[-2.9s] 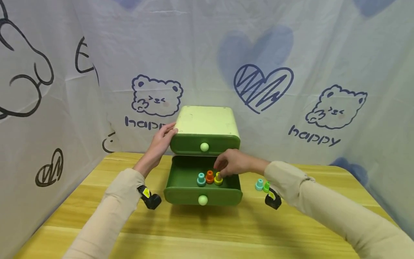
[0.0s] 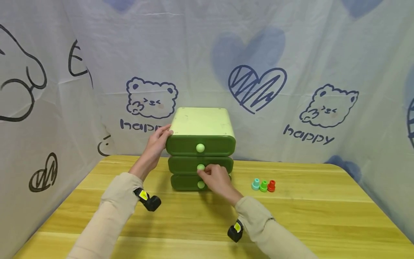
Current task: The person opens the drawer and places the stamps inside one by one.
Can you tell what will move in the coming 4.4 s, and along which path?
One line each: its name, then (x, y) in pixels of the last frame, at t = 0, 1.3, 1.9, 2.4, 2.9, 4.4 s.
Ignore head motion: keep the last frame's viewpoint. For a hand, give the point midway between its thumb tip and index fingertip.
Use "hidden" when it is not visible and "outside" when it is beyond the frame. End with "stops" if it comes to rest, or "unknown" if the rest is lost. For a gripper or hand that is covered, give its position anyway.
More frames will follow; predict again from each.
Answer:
green bottom drawer: (194, 183) (198, 182) (198, 182) (199, 184) (199, 186) (199, 203)
right hand: (198, 171) (200, 187) (199, 187) (198, 190) (198, 192) (195, 219)

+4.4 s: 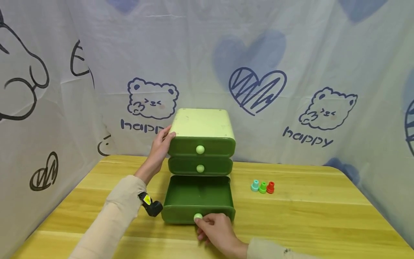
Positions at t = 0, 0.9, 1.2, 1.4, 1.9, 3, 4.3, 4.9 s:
red stamp: (270, 188) (270, 188) (270, 188) (270, 188) (270, 188) (271, 187) (256, 176) (239, 181)
right hand: (194, 220) (209, 216) (228, 193) (242, 187) (267, 176) (266, 182) (252, 173) (235, 178)

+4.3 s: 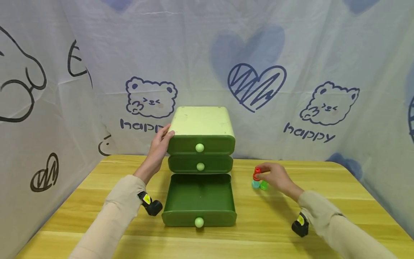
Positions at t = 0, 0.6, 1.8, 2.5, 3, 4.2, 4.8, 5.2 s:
red stamp: (257, 174) (239, 179) (210, 195) (203, 195) stops
right hand: (253, 171) (235, 176) (207, 192) (201, 192) (199, 192) (233, 170) (259, 167) (261, 176)

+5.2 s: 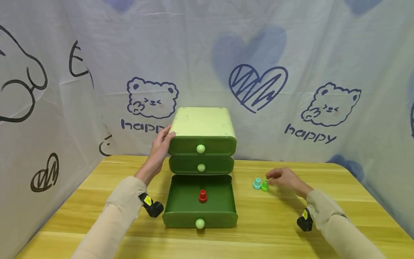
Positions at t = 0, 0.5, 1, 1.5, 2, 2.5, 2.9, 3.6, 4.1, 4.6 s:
green stamp: (265, 186) (265, 185) (265, 185) (268, 180) (262, 174) (251, 177) (242, 179) (229, 186) (221, 192) (213, 195)
right hand: (262, 177) (260, 182) (261, 183) (263, 176) (257, 171) (247, 173) (238, 175) (226, 182) (219, 189) (211, 190)

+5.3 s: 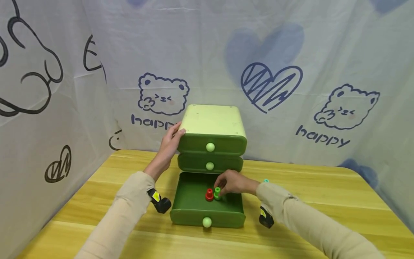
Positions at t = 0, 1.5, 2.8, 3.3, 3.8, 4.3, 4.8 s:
light blue stamp: (267, 181) (267, 181) (266, 185) (265, 184) (260, 184) (256, 182) (249, 182)
right hand: (216, 189) (249, 169) (260, 181) (259, 180) (254, 179) (250, 178) (243, 177)

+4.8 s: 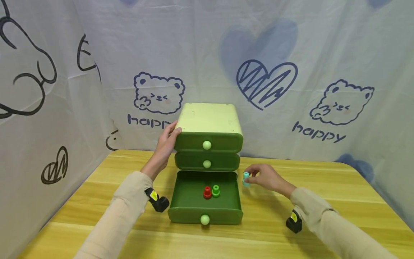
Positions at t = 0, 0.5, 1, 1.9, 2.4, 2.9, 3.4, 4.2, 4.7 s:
light blue stamp: (246, 179) (240, 180) (232, 184) (222, 190) (218, 191) stops
right hand: (240, 175) (235, 176) (228, 179) (220, 186) (216, 187) (215, 187) (216, 184) (210, 205) (205, 228)

